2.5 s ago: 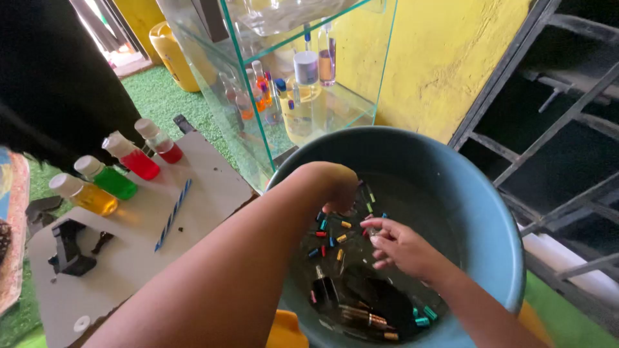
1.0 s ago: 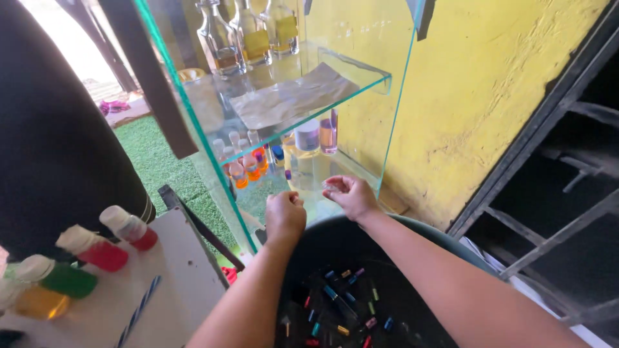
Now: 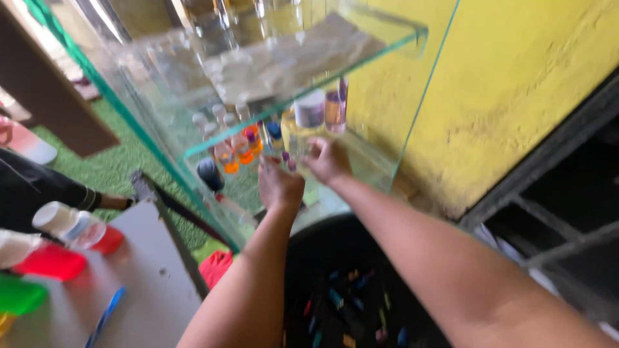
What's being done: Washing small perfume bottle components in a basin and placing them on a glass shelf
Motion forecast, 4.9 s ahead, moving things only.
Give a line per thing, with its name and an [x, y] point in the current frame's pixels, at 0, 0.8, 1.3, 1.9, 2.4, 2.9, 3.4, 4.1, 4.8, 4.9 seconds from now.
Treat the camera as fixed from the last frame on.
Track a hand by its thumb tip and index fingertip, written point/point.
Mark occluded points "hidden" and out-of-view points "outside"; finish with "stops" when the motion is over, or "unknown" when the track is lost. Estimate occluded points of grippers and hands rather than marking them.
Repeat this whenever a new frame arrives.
small purple bottle cap: [291, 165] [294, 181] stops
left hand: [291, 167]/[278, 162] outside [363, 333]/[378, 340] [383, 346]/outside outside outside outside [391, 332]/[410, 341] [396, 332]/[426, 342] [384, 328]/[416, 336]
right hand: [303, 158]/[306, 146] [423, 328]/[410, 334] [393, 344]/outside [401, 341]/outside outside outside outside outside outside outside

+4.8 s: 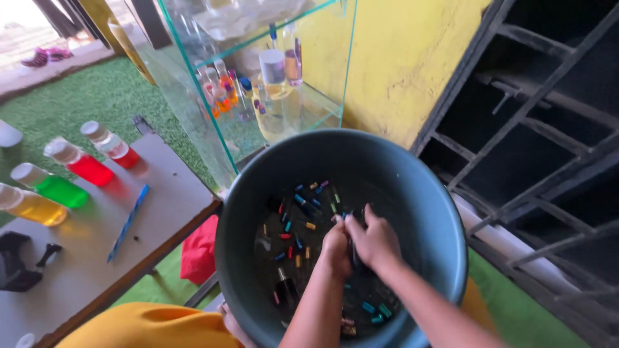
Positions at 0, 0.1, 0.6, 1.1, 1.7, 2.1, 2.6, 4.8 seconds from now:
dark blue scrubbing sponge: [354, 246] [346, 267] [399, 220] [332, 273] [339, 257] [363, 213] [348, 235] [350, 231]
left hand: [341, 213]/[360, 217] [334, 215]/[355, 217] [331, 241]/[340, 241] [319, 225]/[343, 221] [322, 217]/[345, 215] [339, 238]/[336, 227] [327, 229]/[330, 221] [329, 223]/[336, 220]
right hand: [345, 216]/[365, 211] [337, 231]/[357, 221] [375, 234]/[391, 199] [324, 256]/[337, 226] [332, 242]/[343, 214] [354, 231]/[374, 189] [340, 230]/[343, 225] [342, 217]/[354, 200]

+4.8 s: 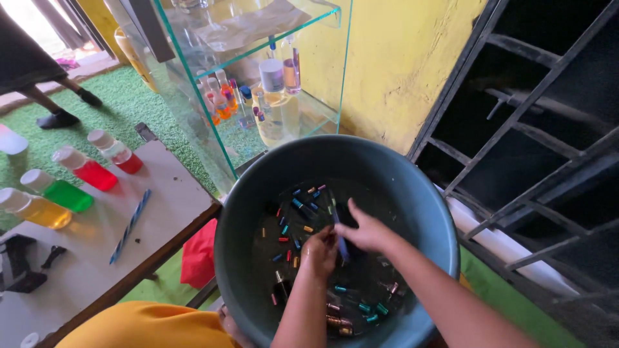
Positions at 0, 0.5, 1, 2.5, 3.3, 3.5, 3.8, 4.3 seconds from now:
dark blue scrubbing sponge: [344, 235] [326, 229] [303, 214] hidden [271, 251] stops
small clear glass perfume vial: hidden hidden hidden [347, 217] [344, 212] [349, 210] [344, 208] [366, 233]
left hand: [326, 228]/[333, 225] [320, 237]/[319, 232] [282, 220]/[297, 227] [347, 206]/[336, 220] [339, 203]/[340, 209] [334, 206]/[335, 217] [341, 209]/[343, 225] [301, 237]/[292, 238]
right hand: [338, 222]/[350, 205] [350, 229]/[341, 229] [376, 208]/[368, 213] [352, 196]/[360, 228] [329, 214]/[337, 203] [337, 213]/[340, 204] [347, 206]/[349, 208] [364, 239]/[360, 231]

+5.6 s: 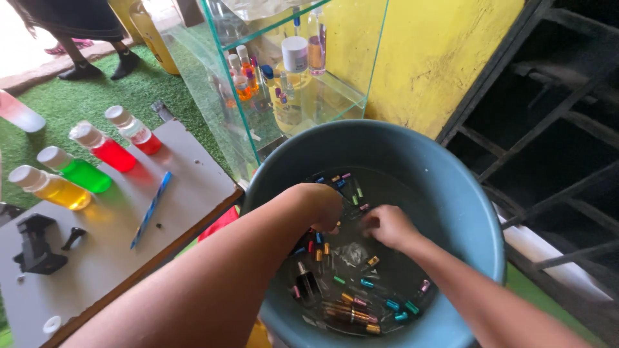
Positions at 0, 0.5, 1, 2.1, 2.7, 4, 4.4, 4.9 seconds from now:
small clear glass perfume vial: [368, 223] [362, 207] [380, 204] [363, 221] [397, 207] [409, 215] [366, 219] [383, 196]
left hand: [338, 227]/[323, 225] [330, 227]/[320, 226] [327, 224]/[319, 226] [315, 215]/[321, 216] [316, 208]/[317, 217] [325, 210]/[326, 218] [333, 215]/[323, 218] [322, 202]/[321, 210]
right hand: [363, 234]/[363, 226] [372, 209]/[369, 185] [388, 201]/[393, 190] [357, 225]/[353, 210] [389, 219]/[386, 209] [413, 222]/[407, 217] [366, 226]/[364, 221] [381, 202]/[388, 182]

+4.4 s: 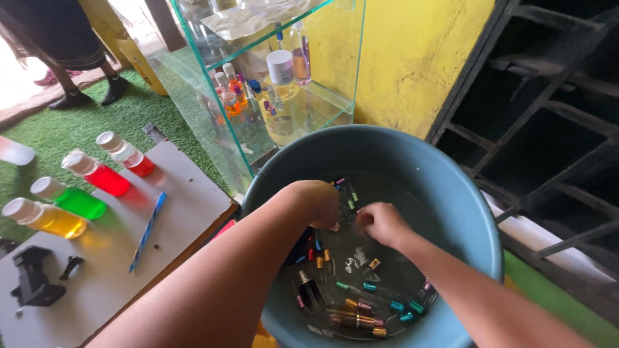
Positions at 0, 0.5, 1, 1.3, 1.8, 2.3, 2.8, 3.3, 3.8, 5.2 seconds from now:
small clear glass perfume vial: [362, 220] [375, 196] [375, 207] [360, 210] [383, 196] [382, 189] [384, 205] [366, 215] [387, 225] [395, 241]
left hand: [327, 219]/[317, 223] [315, 206]/[316, 215] [312, 214]/[317, 219] [310, 207]/[314, 215] [316, 208]/[315, 218] [312, 209]/[322, 216] [315, 211]/[320, 217] [312, 206]/[319, 213] [314, 206]/[319, 209] [337, 205]/[333, 207]
right hand: [363, 227]/[360, 223] [373, 202]/[379, 182] [375, 211]/[383, 197] [363, 210]/[366, 193] [380, 202]/[381, 183] [378, 196]/[380, 181] [376, 214]/[380, 195] [371, 216]/[371, 196] [380, 234]/[373, 213] [395, 256]/[392, 243]

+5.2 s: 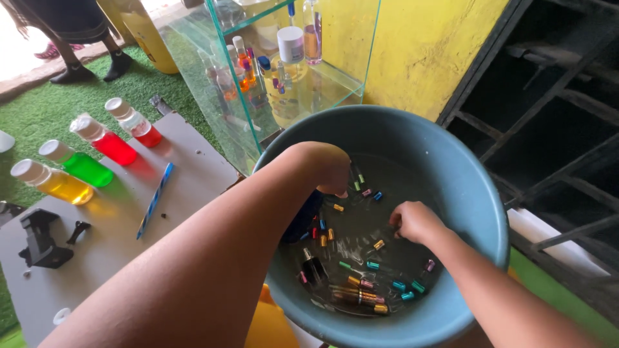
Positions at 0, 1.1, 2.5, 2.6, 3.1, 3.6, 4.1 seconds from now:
small clear glass perfume vial: [396, 223] [395, 227] [373, 187] [388, 176] [380, 193] [366, 218] [397, 145]
left hand: [341, 183]/[337, 185] [346, 182]/[336, 182] [328, 175]/[332, 184] [328, 175]/[332, 184] [324, 181]/[325, 190] [342, 186]/[328, 187] [341, 196]/[333, 194]
right hand: [395, 238]/[392, 226] [394, 239]/[394, 224] [376, 195]/[380, 175] [387, 188]/[393, 166] [374, 197]/[381, 180] [367, 221]/[358, 209] [382, 148]/[379, 163]

